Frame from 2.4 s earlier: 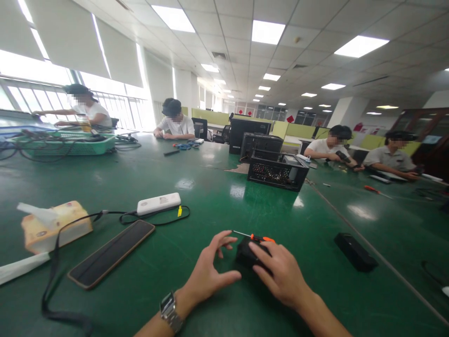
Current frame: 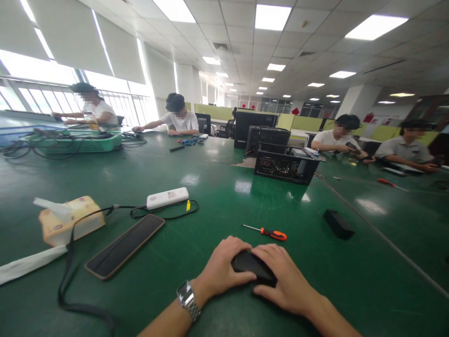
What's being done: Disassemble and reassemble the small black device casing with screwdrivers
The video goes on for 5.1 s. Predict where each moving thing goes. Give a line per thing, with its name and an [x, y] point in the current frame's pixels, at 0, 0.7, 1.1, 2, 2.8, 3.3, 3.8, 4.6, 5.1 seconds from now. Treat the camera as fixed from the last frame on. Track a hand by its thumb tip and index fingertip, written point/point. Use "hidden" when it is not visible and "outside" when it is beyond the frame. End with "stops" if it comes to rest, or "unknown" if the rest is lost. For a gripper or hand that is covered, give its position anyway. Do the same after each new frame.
orange-handled screwdriver: [268, 232] [268, 232] [268, 232] [294, 231] [284, 231] [278, 236] [267, 241] [287, 231] [280, 235]
right hand: [258, 291]/[254, 255] [288, 264]/[287, 264] [285, 256]/[287, 249] [302, 221]/[300, 224] [284, 222]/[293, 230] [283, 227]/[280, 225] [271, 235]/[269, 233] [298, 237]/[292, 230] [294, 245]/[283, 236]

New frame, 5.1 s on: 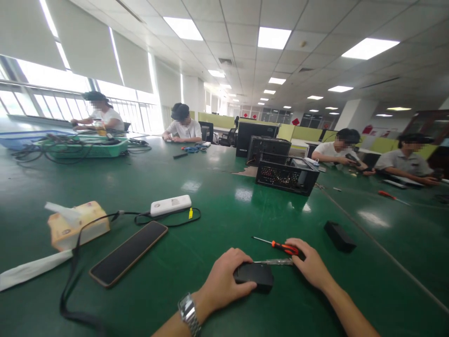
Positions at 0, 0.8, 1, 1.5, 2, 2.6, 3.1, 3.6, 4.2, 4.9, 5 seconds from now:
black device casing with green circuit board: [253, 275] [241, 253] [244, 256] [244, 257] [244, 258] [244, 259] [247, 267] stops
clear tester screwdriver: [276, 262] [281, 249] [284, 249] [284, 249] [284, 252] [282, 252] [285, 257] [285, 264] [282, 257] [270, 262] [269, 263]
left hand: [252, 287]/[253, 267] [242, 259]/[241, 246] [244, 263]/[244, 248] [245, 263]/[244, 249] [245, 265]/[245, 251] [244, 266]/[245, 252] [248, 273]/[248, 258] stops
right hand: [294, 257]/[284, 247] [291, 252]/[285, 248] [290, 253]/[286, 250] [294, 251]/[290, 251] [294, 252]/[292, 254] [295, 252]/[292, 254] [295, 255]/[289, 254] [283, 274]/[274, 269] [285, 250]/[282, 248] [272, 256]/[270, 261] [273, 256]/[270, 258]

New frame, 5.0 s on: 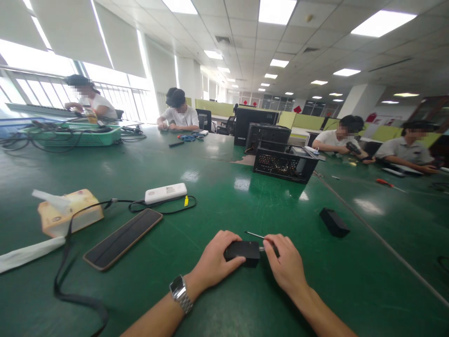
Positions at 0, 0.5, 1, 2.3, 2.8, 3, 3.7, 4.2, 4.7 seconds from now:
clear tester screwdriver: [262, 248] hidden hidden [255, 243] [272, 255] [278, 260] stops
black casing lid: hidden hidden hidden [294, 187] [294, 187] [294, 187] [294, 187] [289, 188] [296, 212]
left hand: [243, 258]/[243, 246] [245, 261]/[243, 246] [242, 262]/[238, 240] [243, 260]/[239, 242] [243, 263]/[238, 241] [242, 264]/[238, 244] [243, 270]/[238, 245] [245, 269]/[238, 245] [247, 267]/[239, 246]
right hand: [267, 242]/[264, 243] [262, 249]/[259, 237] [256, 256]/[254, 241] [251, 254]/[251, 253] [277, 257]/[276, 255] [280, 213]/[281, 215] [283, 194]/[290, 189] [283, 195]/[288, 193] [295, 213]/[303, 210]

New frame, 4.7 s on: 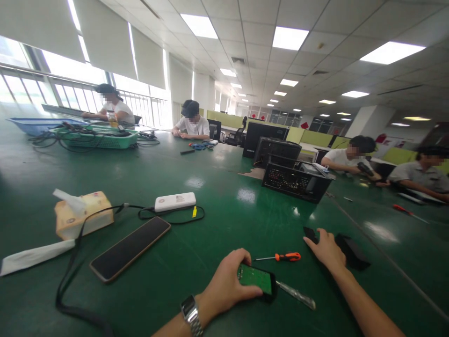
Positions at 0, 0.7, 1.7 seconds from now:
black casing lid: [311, 235] [298, 233] [258, 261]
left hand: [259, 295]/[250, 269] [256, 294]/[250, 266] [253, 291]/[247, 248]
right hand: [307, 235]/[316, 232] [299, 241]/[293, 234] [257, 267]/[249, 250]

